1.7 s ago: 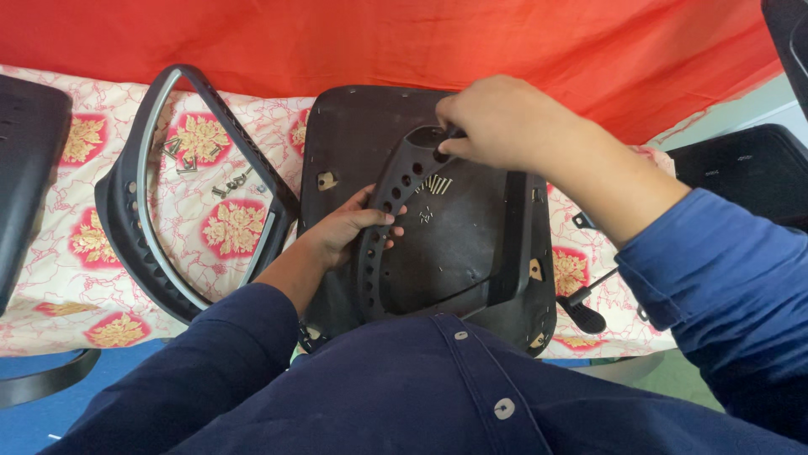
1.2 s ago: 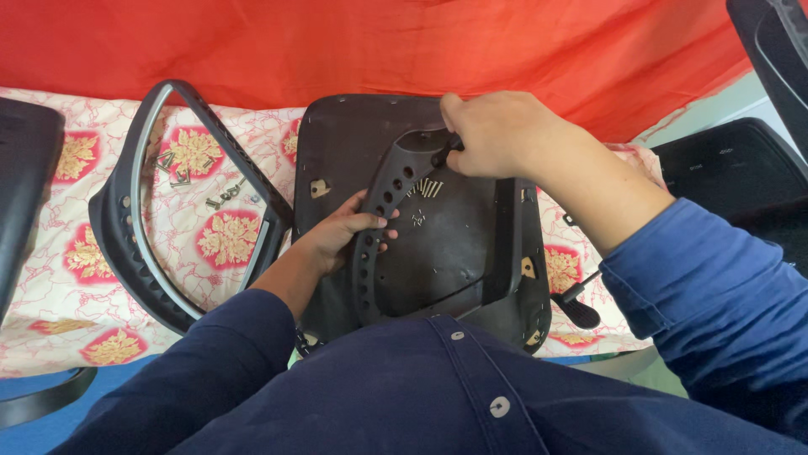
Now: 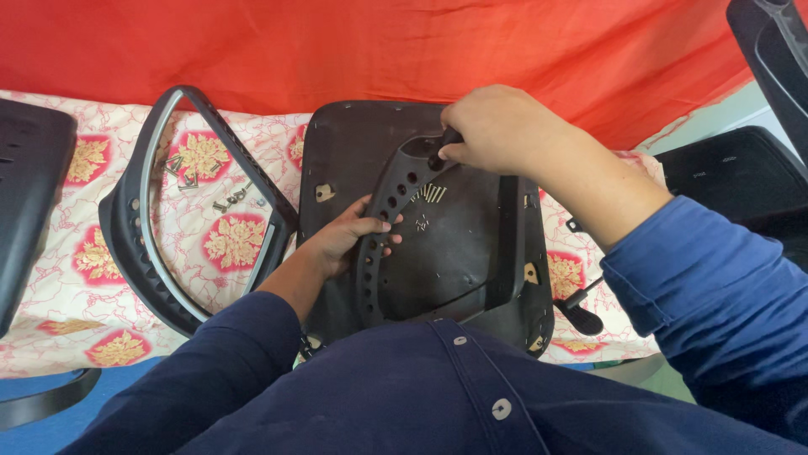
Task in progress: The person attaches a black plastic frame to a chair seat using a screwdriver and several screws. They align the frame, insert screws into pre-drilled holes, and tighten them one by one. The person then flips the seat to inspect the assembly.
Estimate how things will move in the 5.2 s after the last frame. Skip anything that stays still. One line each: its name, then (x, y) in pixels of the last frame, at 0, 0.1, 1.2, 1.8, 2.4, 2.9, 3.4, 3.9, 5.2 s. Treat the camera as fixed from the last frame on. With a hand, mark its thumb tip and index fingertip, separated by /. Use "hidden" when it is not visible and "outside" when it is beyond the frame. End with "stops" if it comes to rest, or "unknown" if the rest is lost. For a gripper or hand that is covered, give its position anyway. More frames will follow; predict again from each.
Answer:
black-handled screwdriver: (447, 143) (446, 145) (441, 159) (442, 144) (441, 150) (431, 164) (434, 161) (448, 153) (508, 202)
right hand: (447, 156)/(459, 135) (440, 156)/(471, 143) (437, 154)/(459, 142) (438, 156)/(454, 134) (453, 161)/(453, 140) (429, 160)/(442, 133) (439, 162)/(437, 154) (463, 171)/(456, 130) (496, 203)/(508, 206)

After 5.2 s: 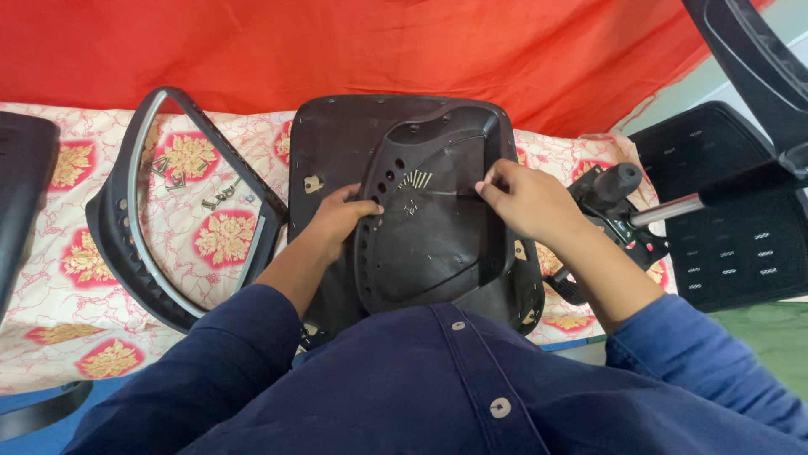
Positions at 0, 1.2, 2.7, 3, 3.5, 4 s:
black perforated armrest frame: (376, 187) (411, 178) stops
black-handled screwdriver: (492, 187) (477, 190) (470, 205) (472, 195) (452, 204) (460, 205)
left hand: (378, 211)/(376, 191) (368, 168)/(379, 180) (384, 144)/(405, 152) (377, 144)/(395, 155) (374, 136)/(395, 144) (394, 140)/(411, 153)
right hand: (480, 189)/(493, 191) (516, 192)/(489, 196) (511, 205)/(486, 209) (496, 211)/(491, 191) (496, 206)/(468, 213) (502, 206)/(475, 208)

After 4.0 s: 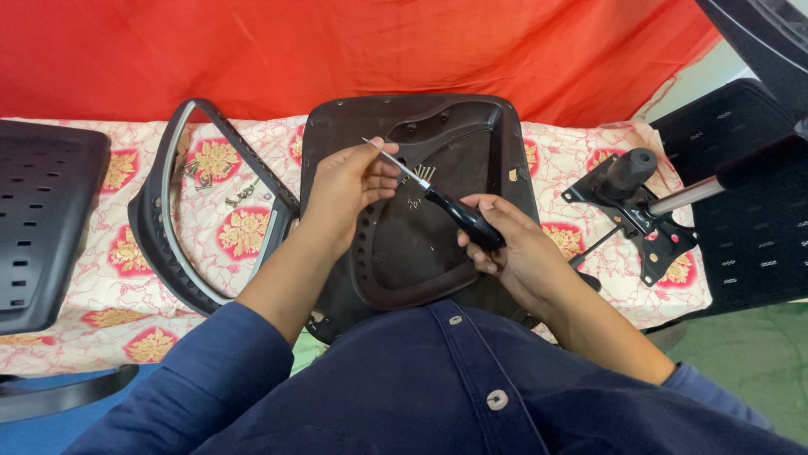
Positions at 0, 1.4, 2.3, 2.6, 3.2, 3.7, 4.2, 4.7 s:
black perforated armrest frame: (394, 183) (394, 179) (364, 166) (363, 166) (365, 164) (366, 169) (370, 170) (373, 170)
black-handled screwdriver: (446, 203) (533, 190) (536, 177) (545, 165) (544, 161) (540, 151) (538, 151) (538, 145)
small metal screw: (365, 139) (491, 129) (463, 107) (462, 99) (472, 108) (465, 105) (469, 106) (474, 108)
left hand: (375, 140)/(396, 153) (454, 106)/(435, 120) (432, 90)/(427, 113) (427, 88)/(429, 111) (435, 94)/(432, 114) (441, 110)/(438, 121) (448, 114)/(446, 124) (453, 117)/(449, 125)
right hand: (489, 204)/(461, 206) (564, 205)/(543, 200) (589, 185)/(560, 184) (605, 173)/(577, 174) (601, 162)/(575, 169) (547, 175)/(563, 152) (536, 176)/(555, 150) (538, 161)/(558, 139)

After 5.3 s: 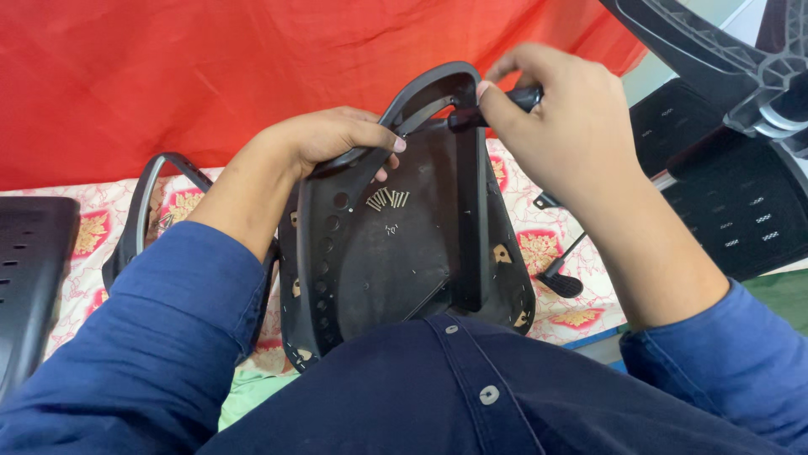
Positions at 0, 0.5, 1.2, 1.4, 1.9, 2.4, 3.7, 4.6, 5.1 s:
black-handled screwdriver: (471, 118) (474, 115) (475, 122) (485, 112) (488, 115) (495, 132) (512, 102) (503, 112) (509, 107)
left hand: (400, 146)/(401, 151) (402, 147)/(403, 153) (406, 146)/(406, 153) (407, 150)/(407, 155) (408, 151)/(407, 159) (411, 152)/(408, 158) (425, 159)/(421, 162) (420, 160)/(418, 162) (424, 164)/(421, 168)
right hand: (486, 93)/(503, 81) (524, 55)/(503, 59) (547, 68)/(512, 97) (593, 29)/(531, 79) (569, 52)/(557, 88) (524, 150)/(546, 106) (546, 111)/(569, 76) (528, 129)/(551, 79) (540, 116)/(580, 49)

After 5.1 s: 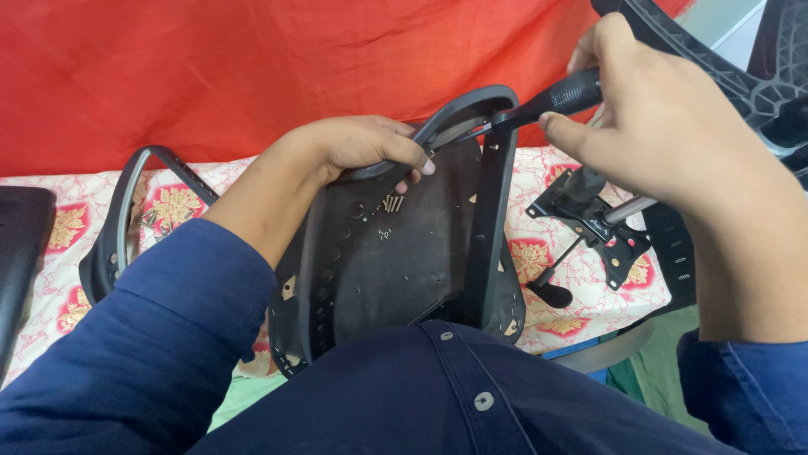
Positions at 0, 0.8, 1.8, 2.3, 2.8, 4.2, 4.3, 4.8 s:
black-handled screwdriver: (518, 115) (525, 143) (519, 148) (523, 134) (518, 144) (514, 115) (509, 112) (506, 122)
left hand: (429, 168)/(426, 172) (430, 166)/(429, 168) (429, 166)/(427, 165) (417, 164)/(422, 161) (411, 160)/(417, 159) (412, 162)/(417, 160) (409, 163)/(414, 163) (401, 156)/(406, 157)
right hand: (548, 125)/(590, 61) (566, 163)/(594, 124) (538, 143)/(561, 146) (548, 154)/(564, 122) (538, 173)/(562, 127) (536, 130)/(565, 78) (532, 126)/(557, 83) (533, 146)/(559, 85)

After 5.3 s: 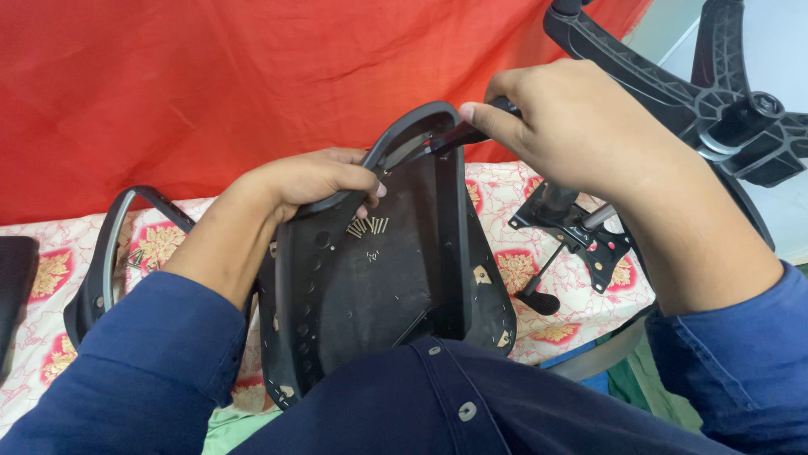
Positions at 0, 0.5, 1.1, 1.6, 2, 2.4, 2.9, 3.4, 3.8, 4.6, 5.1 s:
black perforated armrest frame: (308, 243) (313, 242) (318, 243) (319, 246) (316, 246) (317, 243) (319, 246) (314, 248) (317, 247) (329, 247) (318, 242)
black-handled screwdriver: (454, 138) (465, 136) (463, 144) (459, 168) (453, 158) (451, 163) (432, 158) (435, 146) (434, 165) (468, 148) (449, 169)
left hand: (379, 189)/(385, 190) (384, 189)/(387, 188) (387, 193)/(391, 194) (385, 188)/(389, 193) (385, 189)/(388, 192) (382, 182)/(385, 189) (386, 185)/(388, 191) (385, 185)/(386, 193) (382, 187)/(385, 190) (409, 191)/(407, 186) (387, 184)/(388, 182)
right hand: (468, 118)/(501, 115) (493, 138)/(508, 105) (489, 155)/(505, 109) (486, 175)/(523, 145) (484, 172)/(506, 136) (475, 187)/(505, 139) (439, 171)/(458, 145) (457, 161)/(467, 110) (443, 185)/(454, 149) (488, 167)/(510, 112) (461, 184)/(474, 163)

